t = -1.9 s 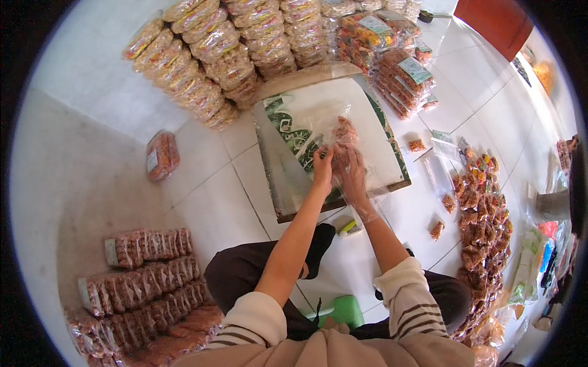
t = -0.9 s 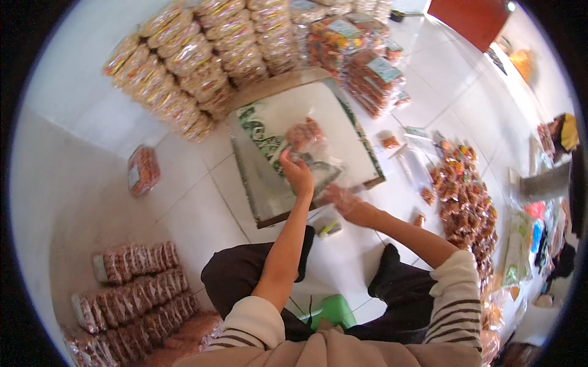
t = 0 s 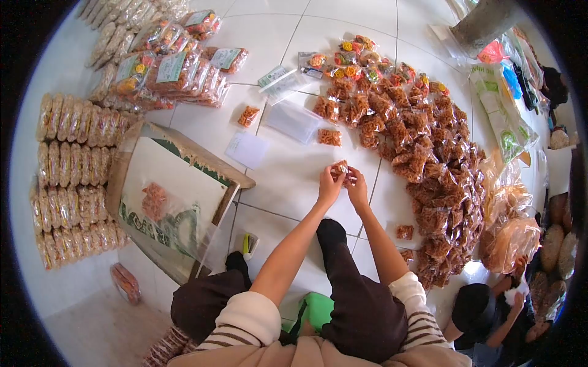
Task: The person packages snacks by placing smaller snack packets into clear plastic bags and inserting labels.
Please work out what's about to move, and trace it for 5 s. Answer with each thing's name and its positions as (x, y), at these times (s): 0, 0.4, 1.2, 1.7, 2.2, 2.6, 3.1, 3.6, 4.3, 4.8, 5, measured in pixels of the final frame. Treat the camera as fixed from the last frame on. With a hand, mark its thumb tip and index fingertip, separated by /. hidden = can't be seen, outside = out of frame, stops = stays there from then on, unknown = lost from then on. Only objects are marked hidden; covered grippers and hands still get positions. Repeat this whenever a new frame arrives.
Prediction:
clear plastic bag with snack packets: (163, 209) (163, 209) (163, 209) (166, 220) (177, 205) (181, 200) (178, 201) (176, 204) (177, 205) (177, 198) (172, 198)
small brown snack packets: (341, 171) (312, 168) (213, 277) (219, 268) (179, 244) (160, 234) (153, 230) (153, 218) hidden hidden hidden
left hand: (343, 174)/(333, 164) (313, 167)/(301, 153) (217, 277)/(193, 275) (196, 277)/(193, 279) (145, 252)/(145, 242) (146, 226)/(150, 217) (148, 229)/(147, 222) (148, 238)/(137, 232) (129, 225)/(124, 220) (136, 210)/(132, 201) (138, 211)/(130, 202)
right hand: (345, 180)/(349, 167) (325, 161)/(332, 132) (214, 285)/(225, 274) (219, 276)/(222, 263) (183, 252)/(181, 238) (164, 240)/(154, 232) (153, 234)/(147, 230) (157, 227)/(154, 223) (168, 231)/(158, 215) (144, 214)/(143, 203) (130, 215)/(127, 205)

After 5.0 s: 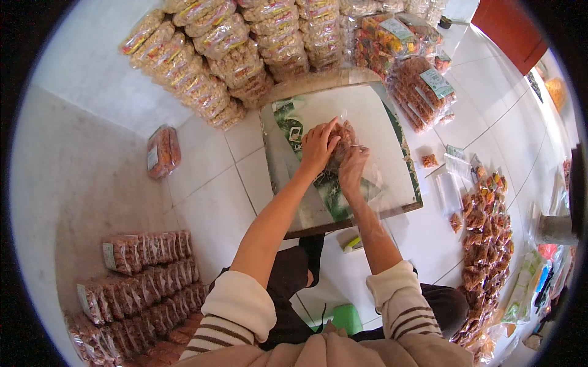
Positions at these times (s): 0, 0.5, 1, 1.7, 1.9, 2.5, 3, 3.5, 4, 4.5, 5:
left hand: (338, 137)/(336, 121) (343, 142)/(358, 130) (333, 127)/(336, 121) (326, 150)/(313, 139) (326, 151)/(316, 136) (330, 161)/(322, 135) (334, 161)/(318, 135) (328, 128)/(326, 119) (333, 131)/(330, 137) (337, 133)/(328, 135) (335, 141)/(320, 130)
right hand: (352, 138)/(350, 125) (354, 171)/(358, 152) (347, 162)/(349, 154) (335, 161)/(342, 151) (334, 160)/(340, 158) (339, 161)/(338, 156) (348, 165)/(346, 152) (340, 160)/(344, 152) (341, 164)/(343, 155) (348, 160)/(343, 146) (341, 165)/(338, 152)

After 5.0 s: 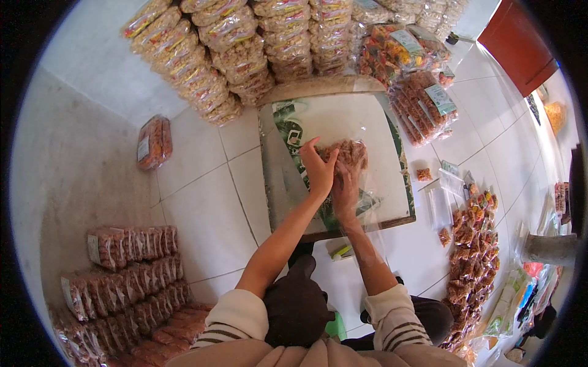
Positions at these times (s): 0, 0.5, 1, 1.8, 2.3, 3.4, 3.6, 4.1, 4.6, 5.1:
small brown snack packets: hidden hidden hidden hidden hidden (479, 292) (492, 288) (508, 273) (487, 262) (410, 257)
left hand: (336, 150)/(321, 137) (332, 147)/(319, 139) (336, 144)/(322, 132) (473, 278)/(484, 259) (450, 293)/(454, 283) (469, 280)/(469, 271) (490, 277)/(490, 269) (505, 277)/(510, 255) (486, 255)/(480, 246) (368, 256)/(372, 229)
right hand: (339, 175)/(338, 161) (340, 182)/(340, 168) (340, 187)/(341, 174) (497, 295)/(500, 288) (455, 312)/(458, 306) (478, 293)/(478, 297) (501, 298)/(497, 297) (509, 279)/(523, 272) (470, 272)/(504, 257) (404, 260)/(415, 252)

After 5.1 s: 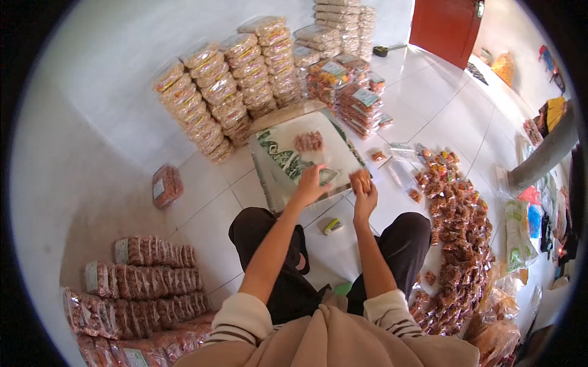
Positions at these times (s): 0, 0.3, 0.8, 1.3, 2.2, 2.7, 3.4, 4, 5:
small brown snack packets: (361, 180) (346, 219) (333, 201) (322, 174) (304, 153) hidden hidden hidden hidden
small brown snack packets: hidden hidden hidden hidden hidden hidden (450, 236) (436, 235) (461, 185)
left hand: (331, 186)/(325, 167) (324, 208)/(314, 195) (324, 191)/(318, 190) (300, 158)/(294, 155) (308, 154)/(311, 147) (318, 151)/(313, 145) (452, 213)/(453, 210) (435, 236)/(432, 225) (457, 187)/(456, 179)
right hand: (356, 180)/(365, 178) (346, 216)/(348, 216) (331, 199)/(334, 197) (318, 178)/(327, 170) (305, 162)/(309, 150) (343, 211)/(341, 200) (469, 244)/(469, 240) (440, 240)/(446, 231) (464, 192)/(472, 185)

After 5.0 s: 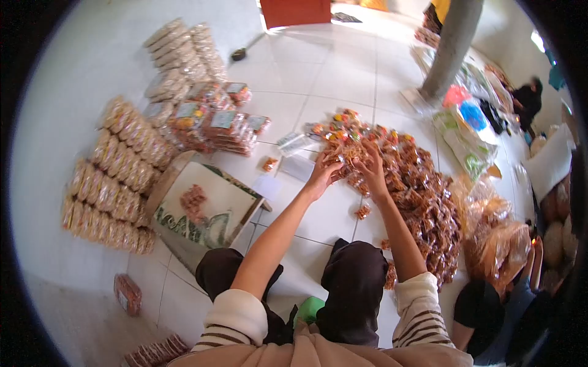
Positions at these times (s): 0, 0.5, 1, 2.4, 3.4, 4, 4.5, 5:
small brown snack packets: (345, 158) (218, 194) (192, 217) (237, 243) (207, 204) hidden hidden hidden
small brown snack packets: hidden hidden hidden hidden hidden hidden (356, 220) (366, 209)
left hand: (342, 161)/(338, 152) (201, 186)/(225, 175) (197, 231)/(192, 212) (225, 228)/(224, 214) (198, 199)/(195, 189) (208, 200)/(205, 189) (324, 180)/(324, 173) (363, 212)/(360, 208)
right hand: (355, 160)/(362, 145) (228, 198)/(220, 172) (195, 226)/(197, 205) (229, 245)/(236, 236) (210, 211)/(210, 194) (229, 225)/(216, 211) (331, 195)/(329, 185) (380, 220)/(378, 218)

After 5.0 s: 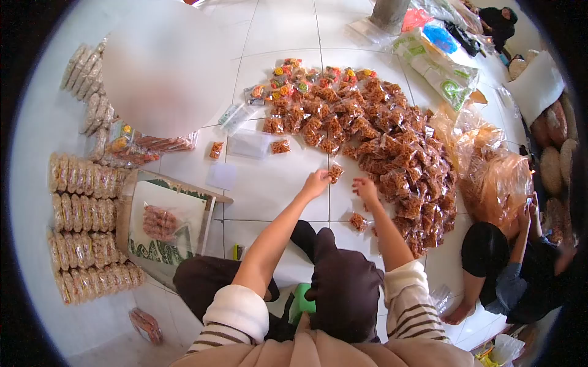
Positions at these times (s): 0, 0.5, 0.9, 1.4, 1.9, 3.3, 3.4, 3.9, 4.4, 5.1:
small brown snack packets: (335, 172) (336, 166) (303, 146) (134, 258) (221, 243) (169, 226) (170, 224) (163, 227) (166, 225) (171, 221)
left hand: (332, 178)/(328, 172) (336, 167)/(330, 165) (302, 151)/(299, 149) (133, 246)/(125, 233) (197, 262)/(173, 259) (148, 226)/(144, 215) (148, 226)/(144, 215) (157, 225)/(147, 213) (156, 222)/(150, 211) (159, 215)/(161, 215)
right hand: (355, 181)/(353, 177) (336, 170)/(338, 168) (308, 155)/(309, 148) (141, 265)/(139, 250) (221, 241)/(214, 229) (170, 231)/(162, 225) (170, 232)/(162, 225) (161, 236)/(159, 227) (164, 231)/(160, 227) (165, 227)/(166, 216)

